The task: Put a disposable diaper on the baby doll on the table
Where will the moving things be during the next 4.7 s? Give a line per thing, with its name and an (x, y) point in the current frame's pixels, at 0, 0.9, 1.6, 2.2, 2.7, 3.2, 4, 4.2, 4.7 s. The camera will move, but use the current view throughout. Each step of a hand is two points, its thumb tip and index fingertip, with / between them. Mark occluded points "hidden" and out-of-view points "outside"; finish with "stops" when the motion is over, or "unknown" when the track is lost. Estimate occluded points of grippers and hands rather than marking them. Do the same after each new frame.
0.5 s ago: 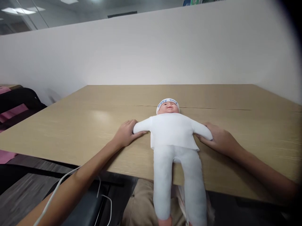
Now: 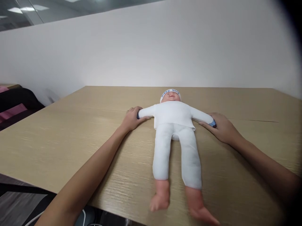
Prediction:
baby doll in white outfit: (174, 121) (174, 108) (178, 109) stops
left hand: (149, 118)/(143, 111) (146, 110)/(144, 102) (144, 122)/(140, 113) outside outside outside outside outside outside
right hand: (202, 123)/(202, 118) (201, 112)/(202, 103) (207, 127)/(208, 116) outside outside unknown

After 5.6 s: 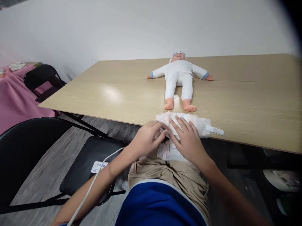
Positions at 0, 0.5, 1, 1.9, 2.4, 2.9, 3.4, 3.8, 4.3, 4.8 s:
baby doll in white outfit: (179, 71) (179, 71) (179, 71) (177, 67) (172, 61) (175, 65) (174, 70) (174, 70) (175, 70) (175, 76)
white disposable diaper: (176, 135) (178, 133) (182, 135) (175, 114) (175, 107) (174, 100) stops
left hand: (167, 131)/(169, 130) (170, 106)/(183, 93) (184, 103)/(189, 104) (203, 48)/(211, 45) (196, 57)/(204, 50) (187, 81)/(194, 72) (160, 93)/(168, 88) (152, 93)/(168, 89) (160, 90)/(170, 89) (162, 97)/(166, 93)
right hand: (171, 133)/(169, 120) (172, 132)/(169, 119) (172, 130)/(168, 115) (167, 90)/(167, 85) unknown

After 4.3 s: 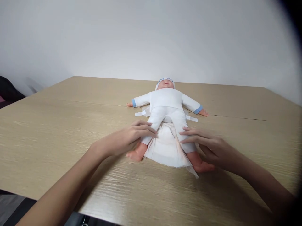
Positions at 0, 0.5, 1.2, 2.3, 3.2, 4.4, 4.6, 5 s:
baby doll in white outfit: (167, 105) (167, 113) stops
white disposable diaper: (167, 141) (167, 140) (167, 112) (166, 123) (167, 123) stops
left hand: (146, 141)/(161, 140) (150, 150)/(156, 143) (163, 91)/(156, 95) (187, 122)/(182, 110) (188, 124)/(184, 102) (145, 119)/(140, 118) (141, 121)/(135, 122) (141, 112)/(135, 111)
right hand: (197, 142)/(183, 142) (180, 158)/(175, 140) unknown

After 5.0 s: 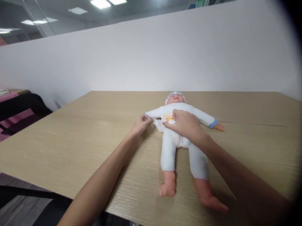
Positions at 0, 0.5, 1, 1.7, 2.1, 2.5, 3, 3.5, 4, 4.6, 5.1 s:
white disposable diaper: (178, 132) (179, 132) (179, 132) (180, 132) (179, 131) (182, 127) (181, 129) (181, 128) (182, 129) (181, 131) (180, 132)
left hand: (155, 120)/(149, 120) (169, 111)/(169, 111) (169, 117)/(165, 115) (169, 117)/(165, 115) (166, 116)/(160, 113) (181, 136)/(180, 137) (182, 145)/(174, 144) (179, 143)/(174, 145) (178, 143)/(175, 144) (177, 138)/(164, 129) (177, 136)/(174, 136)
right hand: (164, 122)/(173, 120) (169, 115)/(173, 120) (171, 112)/(175, 119) (174, 114)/(177, 118) (178, 113)/(177, 112) (184, 143)/(190, 145) (186, 146)/(190, 149) (185, 149)/(184, 145) (186, 148)/(187, 146) (190, 140)/(197, 138) (188, 141)/(190, 145)

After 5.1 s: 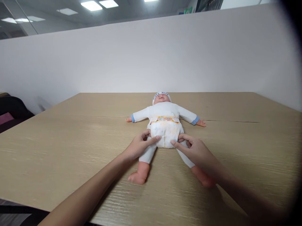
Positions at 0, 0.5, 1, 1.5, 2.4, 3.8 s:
left hand: (161, 137)/(160, 137) (158, 133)/(156, 134) (158, 133)/(155, 136) (149, 129)/(152, 120) (151, 128)/(159, 118) outside
right hand: (171, 141)/(175, 145) (173, 139)/(175, 142) (176, 140)/(176, 141) (184, 131)/(184, 124) (181, 132)/(173, 118) outside/(278, 197)

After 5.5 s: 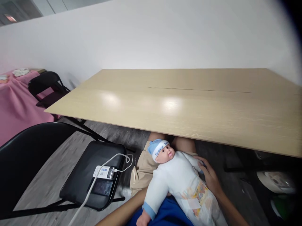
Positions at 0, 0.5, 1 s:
white disposable diaper: (199, 202) (197, 201) (194, 195)

